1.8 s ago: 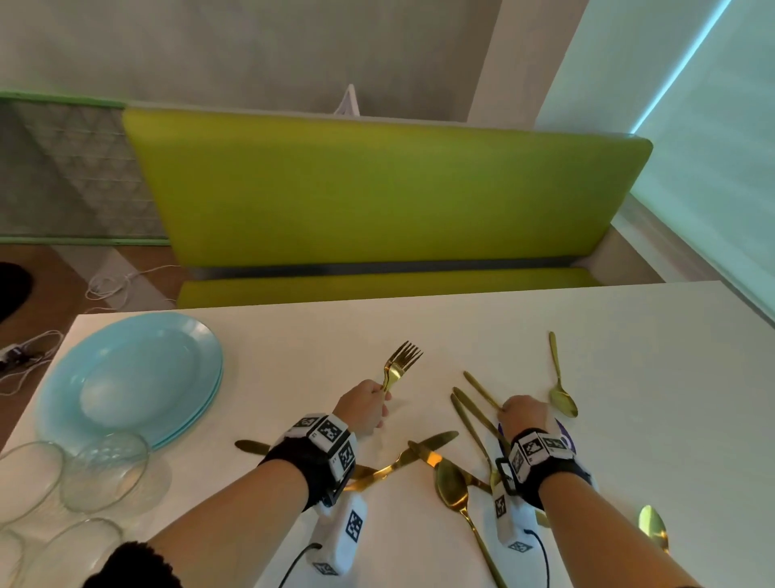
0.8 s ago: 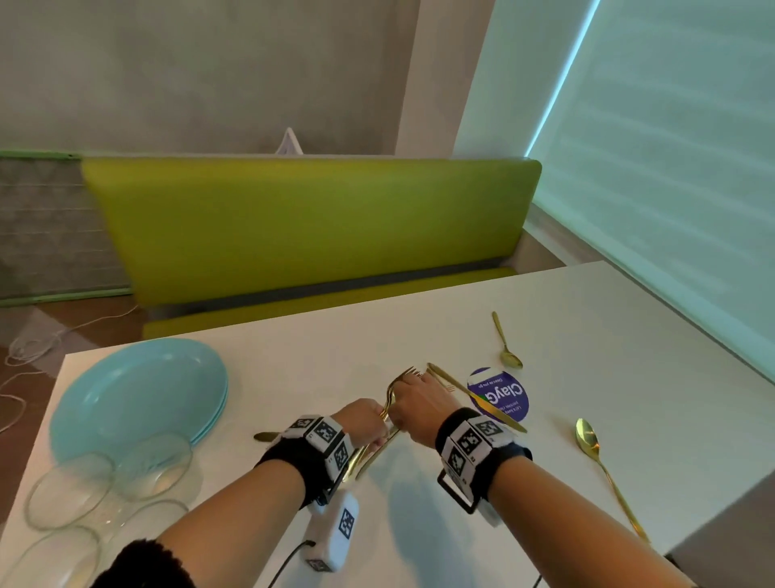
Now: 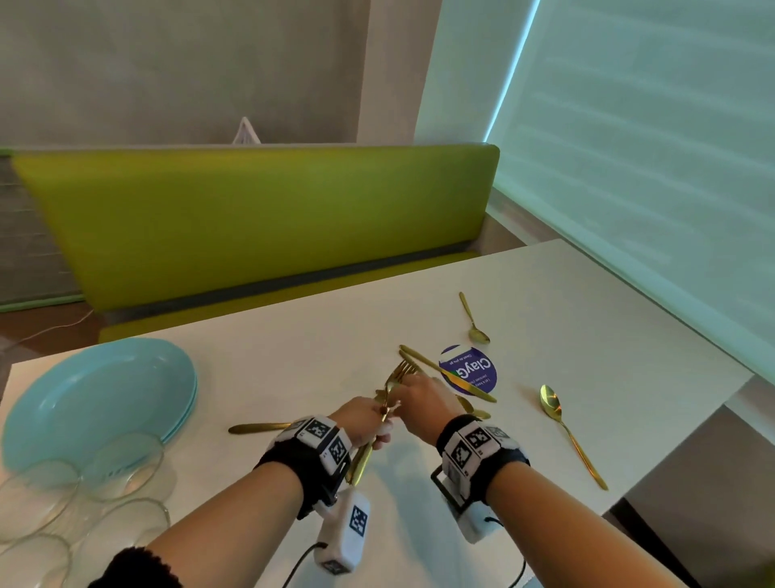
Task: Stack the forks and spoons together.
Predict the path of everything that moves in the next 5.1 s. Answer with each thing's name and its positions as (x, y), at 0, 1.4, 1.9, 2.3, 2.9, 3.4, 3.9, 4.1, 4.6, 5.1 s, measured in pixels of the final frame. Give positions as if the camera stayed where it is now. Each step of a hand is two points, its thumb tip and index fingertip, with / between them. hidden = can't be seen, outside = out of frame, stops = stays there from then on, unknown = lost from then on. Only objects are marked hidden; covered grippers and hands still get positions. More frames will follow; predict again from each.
bunch of gold forks and spoons: (383, 410) (386, 395) (389, 388) (375, 377) (366, 369) (384, 365) (408, 380) (411, 376) (391, 352) (374, 350)
left hand: (385, 430)/(392, 428) (393, 382)/(401, 389) (392, 378)/(398, 382) (373, 375)/(383, 377) (369, 370)/(378, 369) (388, 369)/(394, 368) (416, 383)/(423, 378) (419, 372)/(427, 373) (393, 356)/(400, 354) (377, 350)/(381, 350)
right hand: (395, 404)/(387, 400) (398, 393)/(399, 399) (392, 384)/(398, 389) (405, 369)/(409, 374) (437, 374)/(443, 375) (415, 360)/(411, 364) (409, 359)/(409, 362) (413, 358)/(412, 359) (445, 314)/(447, 314) (466, 324)/(473, 327)

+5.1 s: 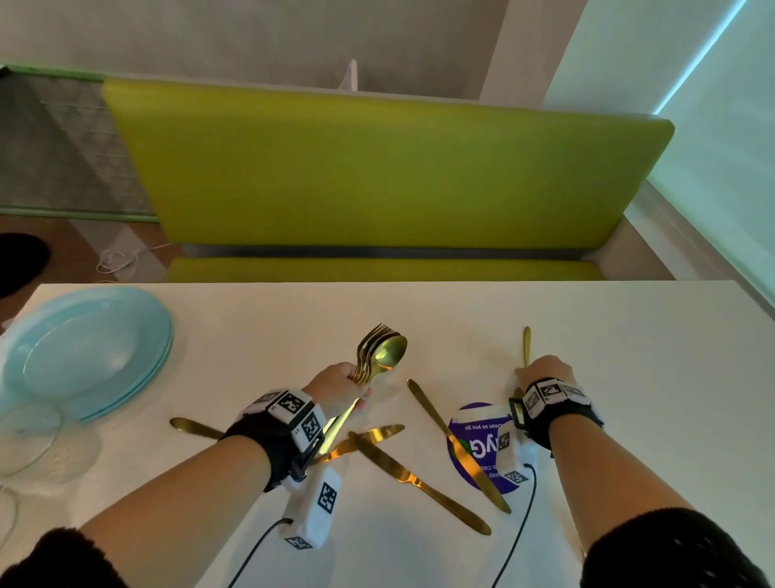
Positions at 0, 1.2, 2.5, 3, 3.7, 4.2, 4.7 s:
bunch of gold forks and spoons: (361, 381) (358, 511) (479, 564) (482, 581) outside outside outside
gold spoon: (527, 359) (351, 548) hidden hidden hidden hidden hidden
left hand: (365, 382)/(369, 383) (356, 519)/(373, 521) (479, 558)/(482, 545) (490, 580)/(492, 563) (416, 571)/(419, 572) outside outside
right hand: (515, 376)/(521, 387) (387, 495)/(392, 477) (581, 573)/(574, 552) outside outside outside outside

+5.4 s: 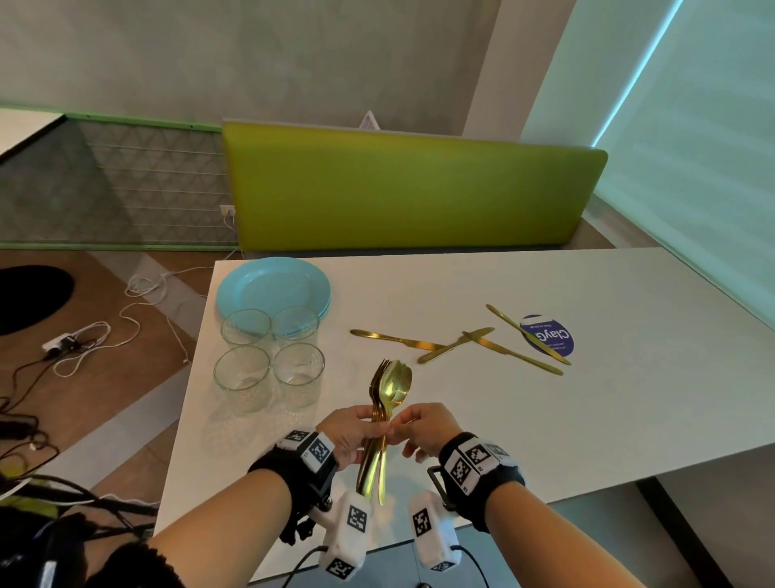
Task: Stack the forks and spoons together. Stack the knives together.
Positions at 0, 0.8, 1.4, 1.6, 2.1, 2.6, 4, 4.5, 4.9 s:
bunch of gold forks and spoons: (379, 424) (272, 455) (265, 450) (264, 449) (267, 439) stops
gold knife: (511, 353) (511, 353) (511, 353) (511, 353) (511, 353) (511, 353) (471, 311) (451, 304) (450, 299)
gold knife: (528, 335) (528, 335) (528, 335) (528, 335) (528, 335) (528, 335) (528, 335) (518, 325) (519, 320)
left hand: (391, 431)/(392, 421) (263, 471)/(266, 449) (262, 473)/(258, 448) (267, 471)/(256, 450) (369, 373)/(369, 372) (444, 323)/(443, 334) (471, 324)/(474, 320) (452, 305)/(456, 313) (448, 299)/(456, 307)
right hand: (391, 435)/(392, 433) (396, 445)/(404, 444) (393, 436)/(404, 428) (397, 427)/(407, 421) (424, 395)/(433, 388) (525, 359)/(526, 350) (498, 322)/(495, 327) (523, 324)/(522, 330) (521, 319)/(519, 321)

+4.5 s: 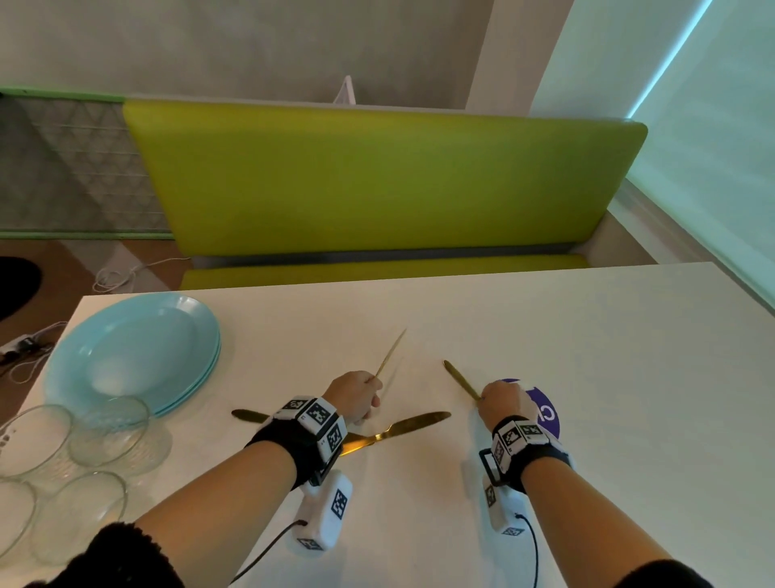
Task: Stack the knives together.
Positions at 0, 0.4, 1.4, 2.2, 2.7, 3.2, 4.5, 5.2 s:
gold knife: (375, 377) (374, 370) (341, 424) (276, 414) (279, 428) (269, 421) (243, 398) (244, 394)
gold knife: (481, 399) (478, 398) (359, 411) hidden hidden hidden hidden hidden
gold knife: (381, 435) (381, 435) (381, 435) (381, 437) (408, 470) (400, 463) hidden hidden
left hand: (376, 380)/(383, 390) (370, 372)/(382, 381) (328, 453)/(339, 452) (267, 424)/(281, 428) (268, 438)/(279, 449) (259, 431)/(271, 437) (232, 410)/(241, 420) (239, 395)/(244, 403)
right hand: (488, 399)/(489, 403) (482, 395)/(482, 394) (338, 432)/(343, 428) (353, 447)/(371, 461) (382, 488)/(398, 478) (379, 473)/(384, 479) (303, 419)/(304, 412) (295, 420)/(300, 421)

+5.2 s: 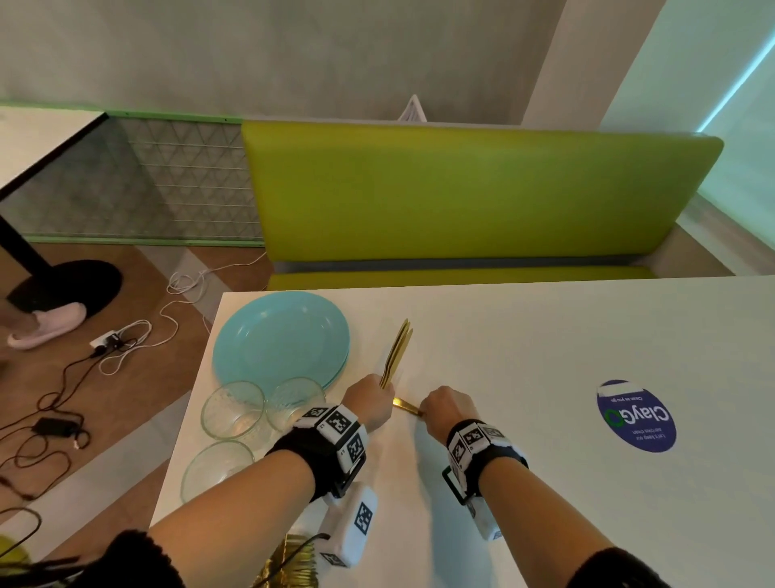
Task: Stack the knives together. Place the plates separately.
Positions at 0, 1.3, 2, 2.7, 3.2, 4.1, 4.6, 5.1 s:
gold knife: (385, 382) (462, 570) outside outside outside stops
left hand: (391, 382)/(387, 390) outside outside outside outside (266, 358)/(273, 339) (224, 315)/(213, 307) (223, 358)/(231, 336)
right hand: (432, 407)/(430, 410) outside outside outside outside (372, 437)/(380, 432) (339, 346)/(359, 336) (330, 362)/(350, 342)

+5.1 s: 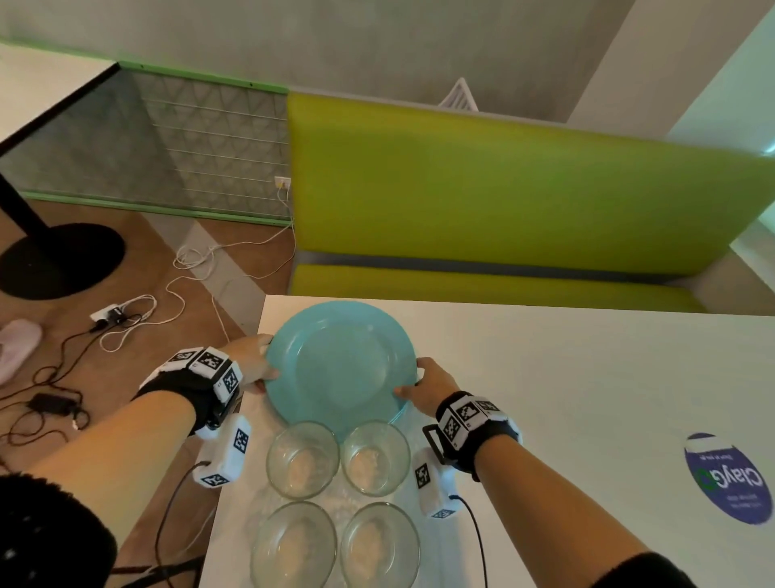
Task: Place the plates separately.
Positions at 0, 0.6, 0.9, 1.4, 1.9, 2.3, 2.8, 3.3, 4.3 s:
stack of light blue plates: (340, 369) (383, 322) (487, 422) outside outside (513, 506) (488, 498) (512, 514) outside
left hand: (274, 378)/(279, 350) (293, 303)/(298, 303) (365, 365)/(373, 361) (549, 587)/(548, 586) (544, 507)/(520, 503) (424, 443)/(398, 431) (398, 424)/(386, 415) (422, 431)/(411, 425) (631, 512)/(617, 523)
right hand: (394, 390)/(411, 366) (462, 354)/(483, 325) (603, 491)/(615, 456) outside outside outside outside outside outside

